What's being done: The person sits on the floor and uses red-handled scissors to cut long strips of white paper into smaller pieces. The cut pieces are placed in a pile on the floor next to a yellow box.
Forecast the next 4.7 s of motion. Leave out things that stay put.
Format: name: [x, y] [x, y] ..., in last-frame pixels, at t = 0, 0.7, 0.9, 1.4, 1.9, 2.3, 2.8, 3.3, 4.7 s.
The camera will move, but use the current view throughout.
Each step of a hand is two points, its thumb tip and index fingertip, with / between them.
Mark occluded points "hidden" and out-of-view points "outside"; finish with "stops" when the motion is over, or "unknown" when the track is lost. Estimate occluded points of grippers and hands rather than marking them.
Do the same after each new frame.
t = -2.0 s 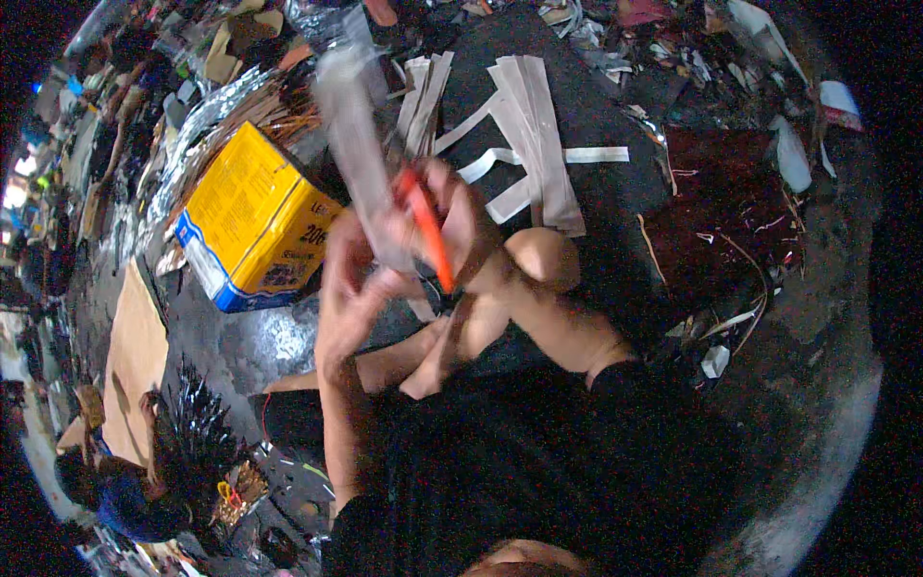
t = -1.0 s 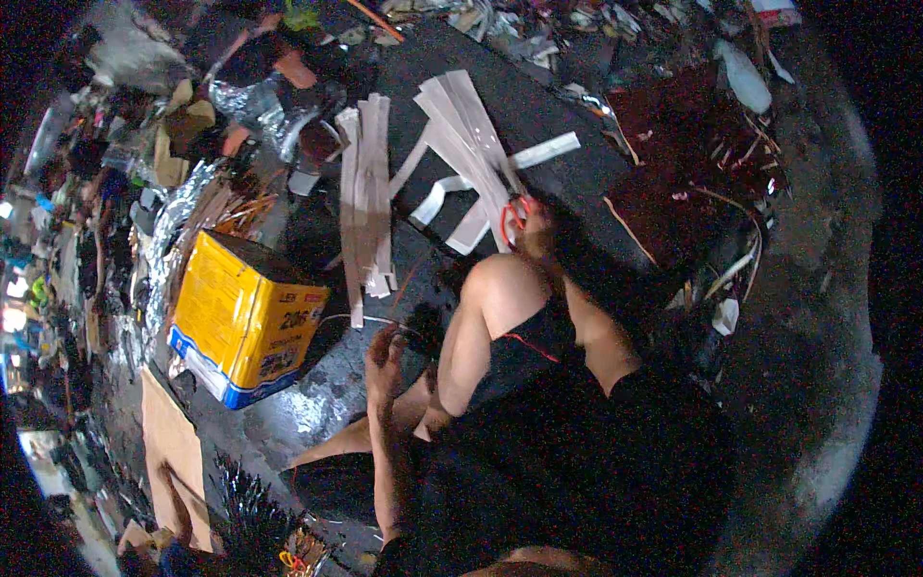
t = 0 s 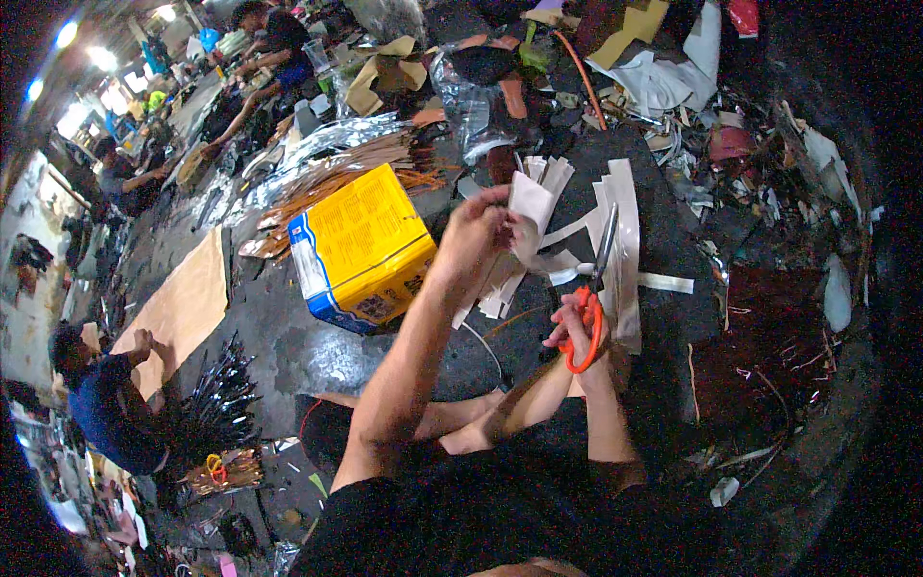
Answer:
red-handled scissors: [591, 296] [631, 291] [620, 298] [617, 293] [496, 352] [464, 392] [459, 397] stops
white paper strip: [531, 238] [524, 303] [514, 289] [368, 108] [373, 268] [374, 276] [378, 290] [389, 303] [400, 330]
left hand: [506, 215]/[520, 204] [457, 347]/[436, 332] [448, 346]/[450, 347] [338, 64]/[352, 64] [386, 310]/[398, 315] [406, 337]/[414, 340] [412, 352]/[419, 350] [413, 352]/[420, 343] [408, 345]/[414, 339]
right hand: [569, 306]/[569, 297] [614, 289]/[608, 292] [601, 289]/[598, 291] [594, 296]/[596, 289] [514, 351]/[497, 356] [474, 423]/[467, 396] [463, 427]/[459, 400] [461, 418]/[458, 406] [456, 412]/[460, 404]

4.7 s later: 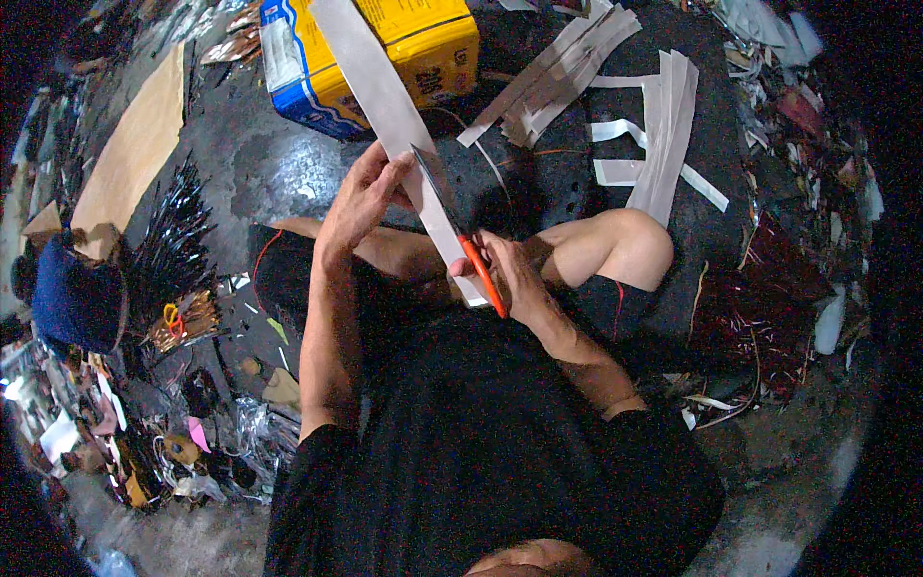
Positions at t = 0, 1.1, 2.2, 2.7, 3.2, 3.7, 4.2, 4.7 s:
red-handled scissors: [464, 241] [455, 207] [462, 198] [463, 192] [462, 185] [587, 184] [711, 103] [721, 150]
white paper strip: [401, 137] [416, 147] [422, 169] [433, 168] [432, 170] [398, 114] [573, 77] [562, 68]
left hand: [410, 159]/[418, 152] [416, 149]/[423, 141] [407, 119]/[417, 110] [412, 110]/[423, 95] [406, 92]/[413, 73] [387, 27]/[384, 7] [548, 203]/[554, 167] [505, 138]/[503, 126]
right hand: [462, 263]/[466, 249] [457, 252]/[452, 222] [445, 236]/[445, 204] [434, 210]/[439, 188] [428, 208]/[439, 188] [561, 211]/[557, 170] [667, 91]/[672, 80] [706, 148]/[711, 155]

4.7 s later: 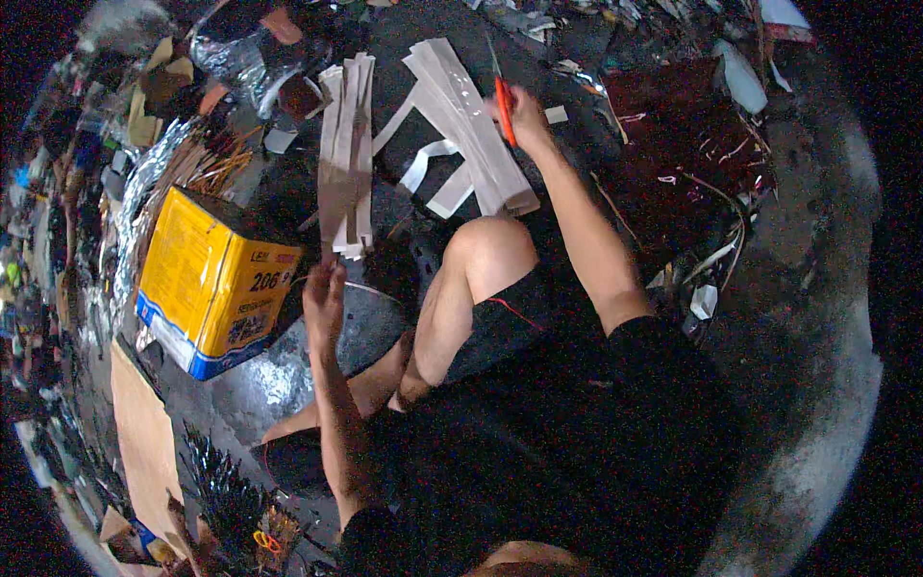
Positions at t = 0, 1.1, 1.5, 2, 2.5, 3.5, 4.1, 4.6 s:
red-handled scissors: [500, 89] [512, 61] [280, 115] [163, 287] [69, 220] hidden hidden hidden
white paper strip: [473, 127] [413, 139] [205, 272] [177, 273] [153, 325] [204, 279] stops
left hand: [340, 271]/[335, 261] [368, 273]/[311, 238] [383, 340]/[368, 302] [281, 324]/[260, 343] [281, 345]/[282, 342] [154, 302]/[153, 303] [137, 277]/[133, 276] [134, 275]/[129, 273]
right hand: [487, 104]/[499, 101] [494, 87]/[469, 70] [267, 116]/[220, 113] [139, 267]/[116, 256] [45, 204]/[52, 223] unknown

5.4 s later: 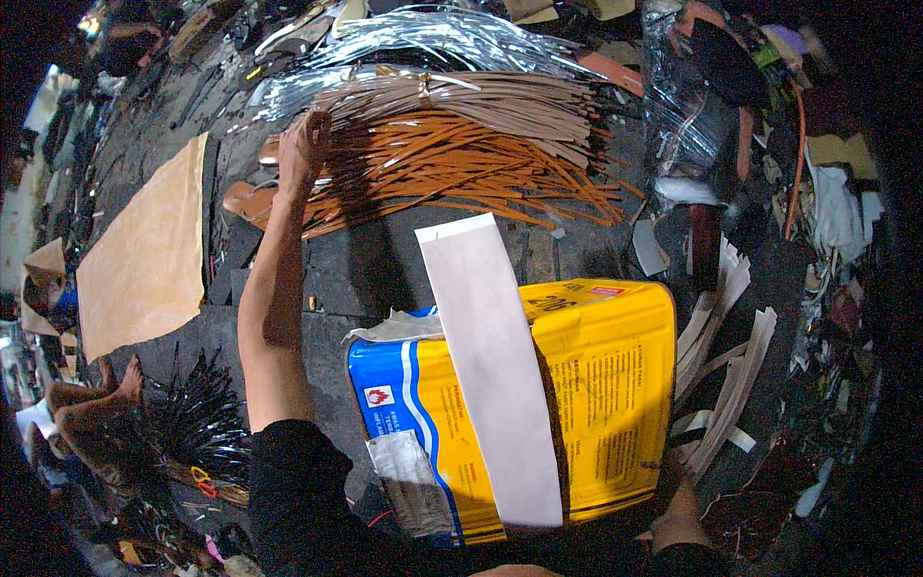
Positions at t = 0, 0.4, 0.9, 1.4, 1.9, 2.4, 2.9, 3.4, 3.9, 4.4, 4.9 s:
red-handled scissors: hidden hidden hidden hidden [631, 318] [648, 283] [687, 509] [605, 552] [563, 575] stops
white paper strip: [499, 372] [499, 372] [499, 372] [499, 372] [499, 372] [499, 372] [489, 363] [522, 392] [519, 429] [519, 448] [519, 460]
left hand: [327, 123]/[324, 116] [320, 127]/[320, 120] [318, 125]/[318, 120] [311, 130]/[306, 109] [296, 289]/[296, 269] [358, 501]/[362, 481] [526, 513]/[514, 487] [537, 534]/[540, 519] [541, 558]/[540, 550] [542, 566]/[543, 554] [544, 575]/[550, 556]

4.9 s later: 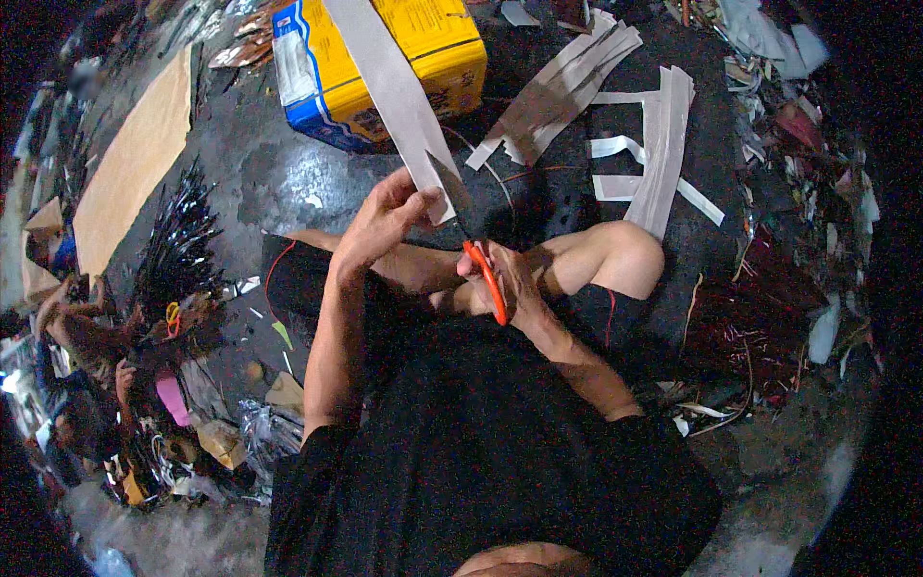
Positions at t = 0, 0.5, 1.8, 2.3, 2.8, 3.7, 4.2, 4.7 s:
red-handled scissors: [473, 251] [473, 252] [472, 241] [466, 242] [463, 234] [461, 234] [459, 214] [453, 203]
white paper strip: [394, 94] [400, 113] [414, 137] [407, 149] [421, 175] [417, 183] stops
left hand: [428, 184]/[437, 173] [420, 167]/[428, 164] [422, 170]/[431, 166] [408, 154]/[412, 142] [412, 153]/[421, 152] [394, 126]/[404, 121] [391, 115]/[405, 108] [417, 118]/[423, 102]
right hand: [469, 272]/[464, 262] [469, 274]/[470, 269] [463, 263]/[464, 254] [459, 262]/[464, 254] [466, 257]/[467, 246] [459, 267]/[459, 243] [451, 253]/[450, 226] [444, 232]/[445, 213]

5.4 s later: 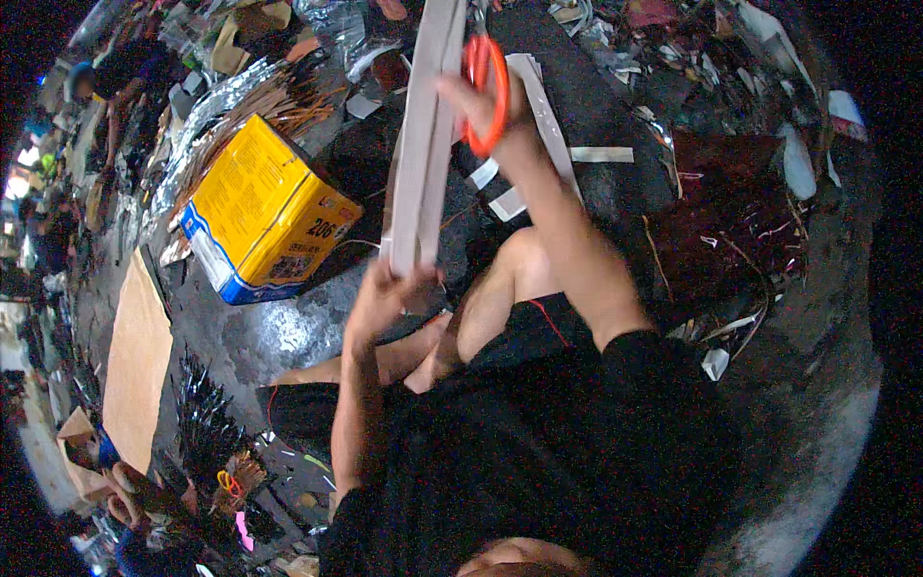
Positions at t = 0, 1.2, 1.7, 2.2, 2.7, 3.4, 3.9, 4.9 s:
red-handled scissors: [483, 72] [578, 210] [633, 117] [497, 29] [218, 123] [418, 331] [411, 331] [398, 338]
white paper strip: hidden [540, 135] [585, 117] [407, 139] [240, 222] [267, 233] [276, 242] [289, 256]
left hand: [427, 273]/[429, 265] [406, 288]/[407, 278] [400, 278]/[398, 264] [432, 202]/[381, 156] [285, 257]/[298, 251] [322, 290]/[333, 289] [337, 303]/[348, 303] [340, 304]/[345, 294]
right hand: [435, 83]/[446, 73] [577, 231]/[583, 222] [622, 112]/[621, 106] [446, 82]/[428, 47] [188, 150]/[205, 142] [428, 347]/[417, 342] [426, 359]/[415, 331] [404, 356]/[409, 350]

